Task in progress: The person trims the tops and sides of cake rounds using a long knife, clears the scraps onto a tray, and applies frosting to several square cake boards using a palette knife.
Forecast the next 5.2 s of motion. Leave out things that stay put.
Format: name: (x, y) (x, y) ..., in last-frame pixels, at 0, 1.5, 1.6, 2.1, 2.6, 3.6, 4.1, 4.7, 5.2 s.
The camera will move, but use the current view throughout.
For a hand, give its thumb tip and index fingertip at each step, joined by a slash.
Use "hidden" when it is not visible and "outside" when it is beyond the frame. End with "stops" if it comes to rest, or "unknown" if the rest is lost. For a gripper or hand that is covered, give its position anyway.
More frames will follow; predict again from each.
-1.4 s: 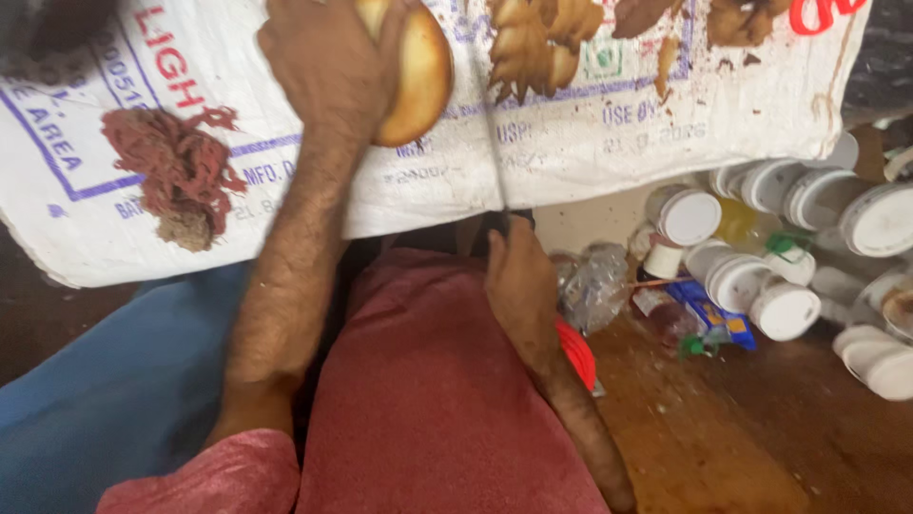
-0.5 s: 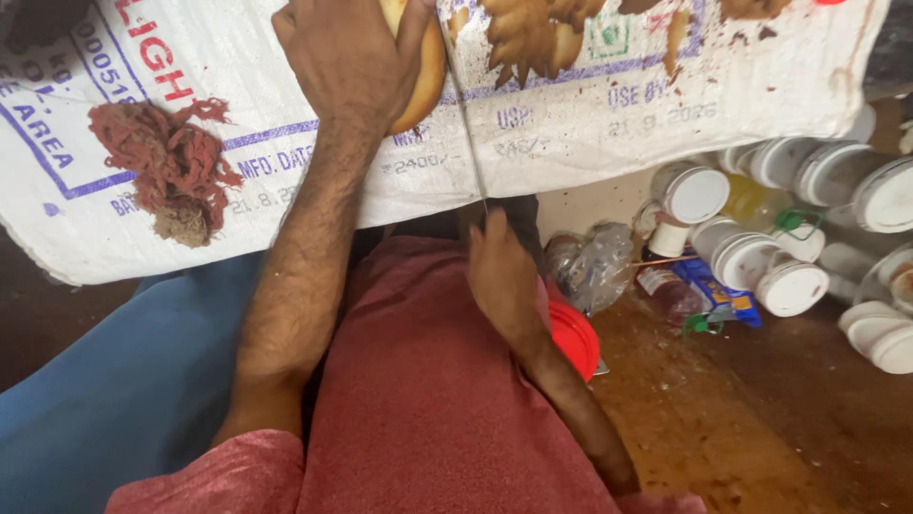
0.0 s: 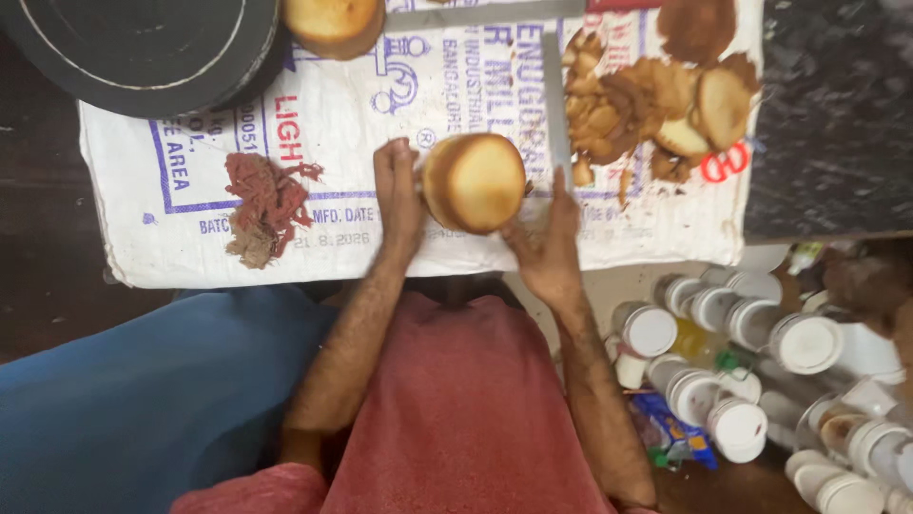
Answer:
round golden sponge cake: (472, 183) (434, 175) (394, 168) (142, 1) (136, 27) hidden hidden (175, 41) (175, 41)
long knife with dark brown handle: (556, 136) (590, 132) (590, 132) (553, 121) (622, 155) (893, 124) stops
small scissors with red handles: hidden (823, 115) hidden hidden hidden (721, 138) (745, 207) (552, 347) hidden
pile of brown cake scraps: (649, 111) (649, 111) (649, 111) (649, 111) (649, 111) (673, 93) (747, 79) (669, 198) (669, 198)
left hand: (398, 158)/(403, 150) (349, 172)/(400, 145) (310, 161)/(356, 128) outside (190, 63)/(127, 22) (653, 154)/(663, 104) (656, 166)/(657, 109) (444, 217)/(457, 208) (343, 201)/(347, 184)
right hand: (501, 225)/(558, 174) (510, 211)/(577, 114) (525, 216)/(571, 127) (554, 215)/(581, 184) (600, 242)/(610, 227) (701, 168)/(751, 122) (749, 203)/(757, 193) (557, 345)/(557, 339) (527, 232)/(530, 218)

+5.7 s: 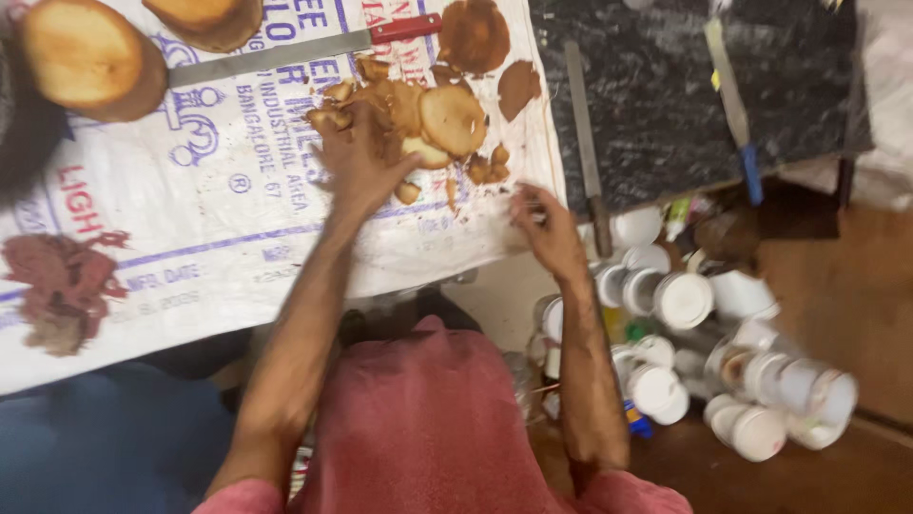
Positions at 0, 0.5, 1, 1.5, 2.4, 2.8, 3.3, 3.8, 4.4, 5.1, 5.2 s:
long serrated knife with red handle: (307, 51) (307, 51) (307, 51) (307, 51) (307, 51) (307, 51) (307, 51) (307, 51) (307, 51) (273, 86) (305, 99)
pile of brown cake scraps: (407, 128) (435, 96) (415, 109) (386, 143) (355, 155) (381, 164) (385, 167) (372, 182) (392, 172) stops
frayed red and beige rag: (60, 288) (60, 288) (60, 288) (60, 288) (60, 288) (60, 288) (60, 288) (60, 288) (10, 330) outside outside
left hand: (420, 165)/(362, 112) (478, 127)/(450, 96) (407, 164)/(403, 118) (404, 184)/(371, 152) (353, 183)/(347, 148) (356, 156)/(346, 142) (316, 178)/(305, 137) (330, 236)/(305, 202) (117, 326)/(144, 294) outside outside
right hand: (513, 217)/(516, 192) (504, 93)/(492, 10) (456, 125)/(450, 93) (410, 200)/(423, 126) (408, 214)/(404, 165) (455, 198)/(464, 170) (409, 71)/(394, 54) (422, 95)/(404, 40) (190, 264)/(182, 245) (316, 94)/(286, 67) (367, 95)/(340, 72)

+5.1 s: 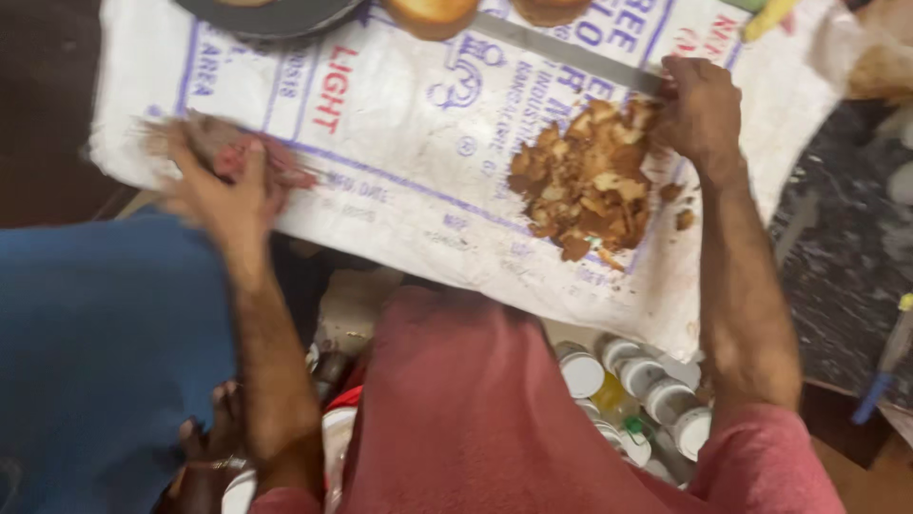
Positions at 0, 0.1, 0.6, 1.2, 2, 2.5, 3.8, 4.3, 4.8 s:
long serrated knife with red handle: (599, 66) (594, 87) (661, 188) (518, 208) (750, 239) (726, 184) (776, 184) (594, 200) (699, 176)
pile of brown cake scraps: (588, 178) (588, 178) (588, 178) (588, 178) (588, 178) (588, 178) (588, 178) (562, 211) (542, 235)
frayed red and beige rag: (228, 154) (205, 129) (230, 122) (210, 116) (370, 160) (345, 230) stops
dark rectangular metal baking tray: hidden hidden hidden hidden hidden hidden (385, 289) (467, 320) (485, 322)
left hand: (251, 157)/(204, 141) (236, 138)/(177, 113) (291, 136)/(238, 101) (224, 121)/(192, 99) (422, 182)/(399, 169) (303, 356)/(295, 345) (377, 308)/(373, 307) (461, 363)/(457, 358) (474, 365)/(469, 358)
right hand: (655, 112)/(654, 74) (672, 133)/(668, 99) (666, 324)/(669, 320) (502, 332)/(532, 296) (744, 327)/(753, 312) (735, 288)/(742, 267) (761, 286)/(767, 268) (633, 305)/(622, 292) (712, 291)/(713, 273)

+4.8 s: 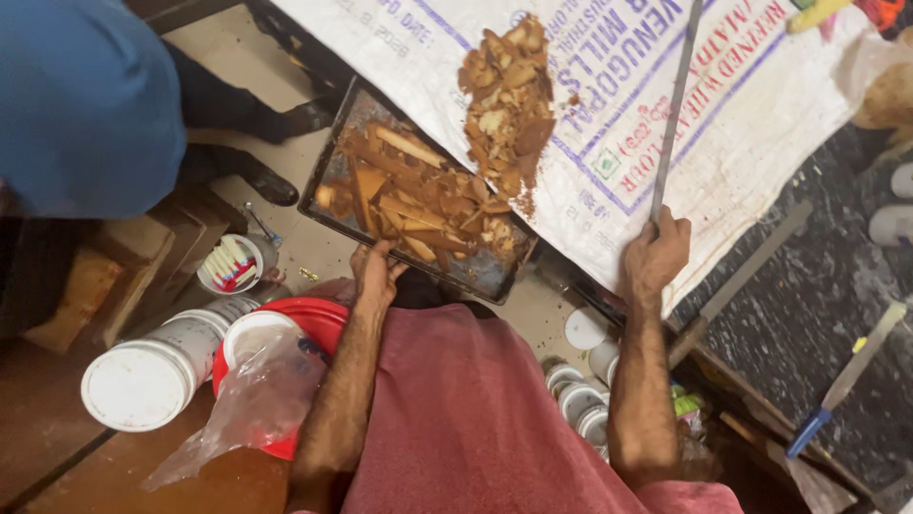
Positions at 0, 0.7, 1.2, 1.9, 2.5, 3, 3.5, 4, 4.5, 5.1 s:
long serrated knife with red handle: (673, 121) (586, 81) (427, 136) (590, 128) (389, 174) (512, 280) (576, 201) (696, 202) (642, 238) (665, 191)
pile of brown cake scraps: (506, 107) (506, 107) (365, 137) (317, 143) (363, 184) (295, 101) hidden hidden hidden hidden
frayed red and beige rag: outside outside outside outside outside outside outside outside outside (270, 188)
dark rectangular metal baking tray: (417, 197) (396, 179) (352, 153) (307, 146) (366, 190) (286, 96) hidden hidden hidden hidden
left hand: (388, 237)/(386, 229) (375, 232)/(371, 227) (338, 226)/(333, 223) (292, 228)/(294, 221) (336, 255)/(340, 253) (270, 118)/(276, 116) outside/(295, 0) outside outside (218, 165)/(239, 150)
right hand: (647, 219)/(654, 201) (583, 190)/(584, 174) (485, 204)/(478, 174) (607, 217)/(603, 194) (496, 256)/(465, 223) (563, 343)/(548, 306) (546, 294)/(561, 271) (615, 277)/(636, 265) (592, 288)/(611, 273) (588, 251)/(601, 239)

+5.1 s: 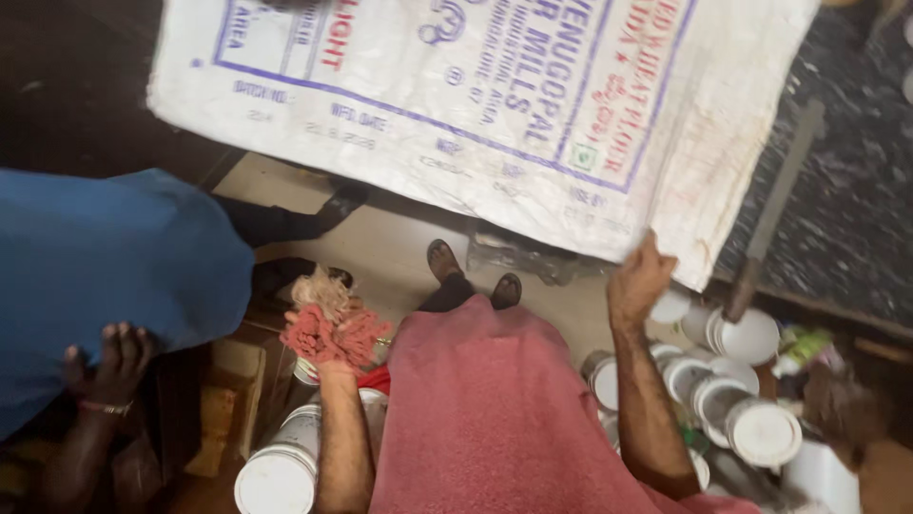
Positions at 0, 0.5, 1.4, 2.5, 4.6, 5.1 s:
round golden sponge cake: outside outside outside outside (598, 174) (611, 159)
long knife with dark brown handle: (775, 208) (775, 208) (775, 208) (775, 208) (632, 219) (601, 215)
long serrated knife with red handle: (659, 164) (317, 265) (694, 146) (611, 106) (665, 142) (665, 142)
frayed red and beige rag: (331, 323) (377, 276) (500, 206) (370, 81) stops
left hand: (287, 323)/(298, 304) (366, 278)/(375, 275) (524, 217)/(516, 162) outside (574, 137)/(563, 133) (585, 133)/(576, 127)
right hand: (620, 248)/(626, 232) (412, 314)/(405, 305) (647, 188)/(652, 166) (599, 197)/(630, 181) (587, 252)/(571, 256) (559, 244)/(547, 245)

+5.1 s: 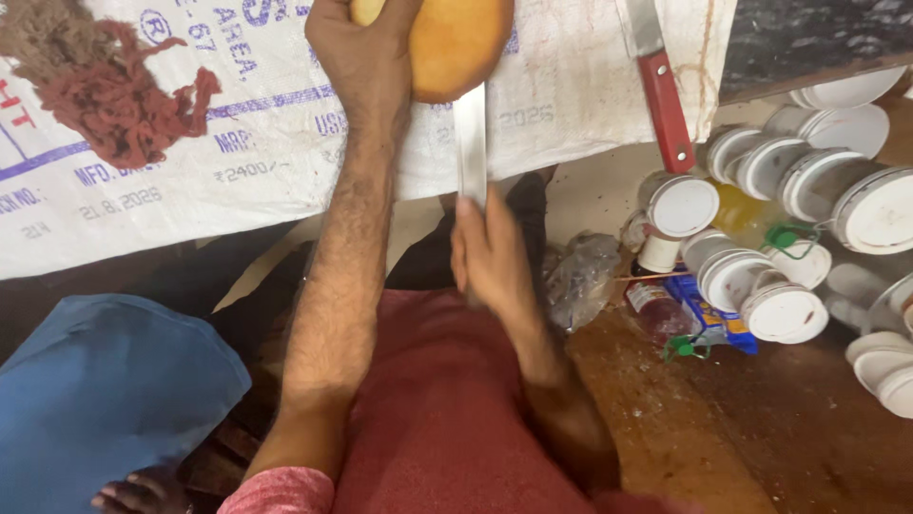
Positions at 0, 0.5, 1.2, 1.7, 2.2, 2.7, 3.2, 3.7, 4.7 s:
round golden sponge cake: (445, 36) (456, 19) outside (402, 54) stops
round golden sponge cake: outside outside outside outside outside (234, 36) (261, 72) (264, 71) (268, 58)
long knife with dark brown handle: (472, 150) (449, 157) (462, 272) (448, 186) (365, 213) (335, 136) (296, 173) (232, 203) (233, 315)
frayed red and beige rag: (107, 83) (107, 83) (107, 83) outside outside stops
left hand: outside outside outside (15, 66)/outside outside (190, 14)/outside (198, 27)/(172, 5) (178, 21)/(168, 8) (197, 42)/outside
right hand: (463, 187)/(451, 191) (444, 199)/(435, 207) (489, 328)/(487, 314) (445, 291)/(448, 304) (359, 303)/(355, 309) (325, 210)/(320, 219) (290, 237)/(287, 231) (239, 241)/(239, 251) (292, 393)/(301, 370)

